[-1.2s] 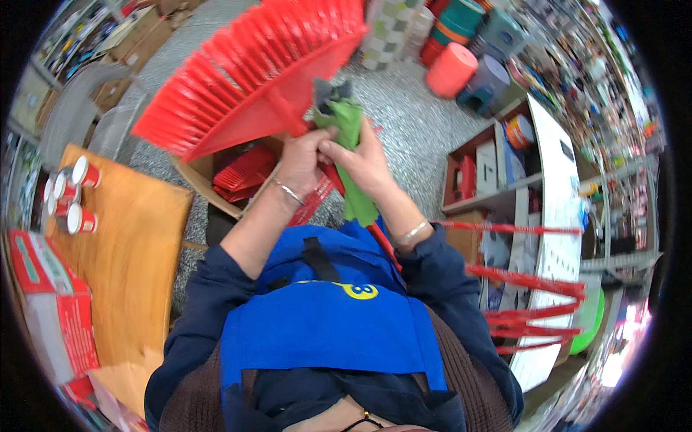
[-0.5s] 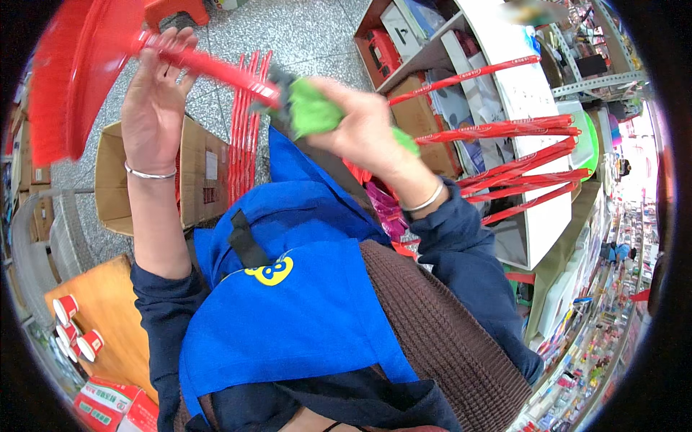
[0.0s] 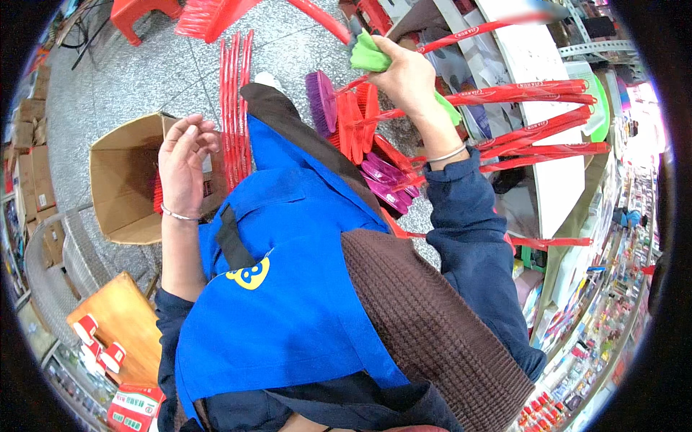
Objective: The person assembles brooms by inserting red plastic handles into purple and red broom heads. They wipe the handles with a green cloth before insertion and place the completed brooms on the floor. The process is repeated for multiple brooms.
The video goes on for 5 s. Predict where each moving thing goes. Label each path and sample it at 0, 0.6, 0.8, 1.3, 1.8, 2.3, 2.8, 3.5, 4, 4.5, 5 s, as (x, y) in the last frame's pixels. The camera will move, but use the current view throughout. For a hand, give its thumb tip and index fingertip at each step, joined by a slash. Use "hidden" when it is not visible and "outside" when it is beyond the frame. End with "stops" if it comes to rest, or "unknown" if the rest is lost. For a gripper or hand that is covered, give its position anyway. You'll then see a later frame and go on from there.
red broom with red handle: (324, 19) (335, 58) (375, 88) (369, 151) (354, 129) (348, 132) (354, 109) (333, 106) (338, 54) (341, 96) (350, 106)
green cloth: (373, 56) (382, 100) (411, 128) (440, 161) (407, 125) (415, 130) (392, 117) (383, 101) (375, 62) (360, 96) (395, 93)
left hand: (188, 130)/(197, 120) (203, 138)/(208, 130) (207, 137)/(213, 129) (207, 147)/(211, 137) (198, 172)/(199, 165) (204, 168)/(205, 159) (211, 165)/(213, 157) (216, 168)/(218, 158) (225, 173)/(227, 165) (221, 175)/(224, 169) (221, 177)/(222, 172)
right hand: (372, 70)/(371, 40) (388, 109)/(384, 86) (421, 133)/(414, 114) (401, 157)/(400, 156) (373, 129)/(376, 129) (381, 133)/(381, 132) (400, 117)/(396, 112) (348, 104)/(350, 105) (383, 63)/(378, 57) (366, 96)/(367, 94) (368, 96)/(370, 97)

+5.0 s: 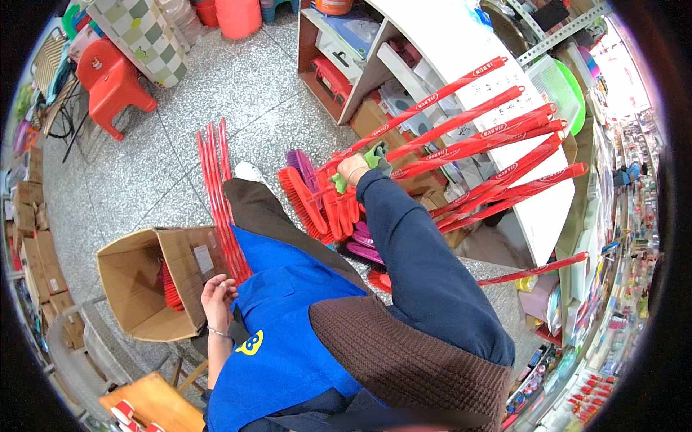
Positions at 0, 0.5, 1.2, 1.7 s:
red broom with red handle: (327, 190) (323, 176) stops
green cloth: (368, 162) (314, 153) (253, 254) (268, 250)
left hand: (221, 282)/(221, 277) (222, 278)/(221, 272) (237, 281)/(237, 278) (240, 239)/(239, 237)
right hand: (342, 172)/(345, 172) (309, 155)/(312, 147) (236, 236)/(245, 243) (256, 245)/(246, 236)

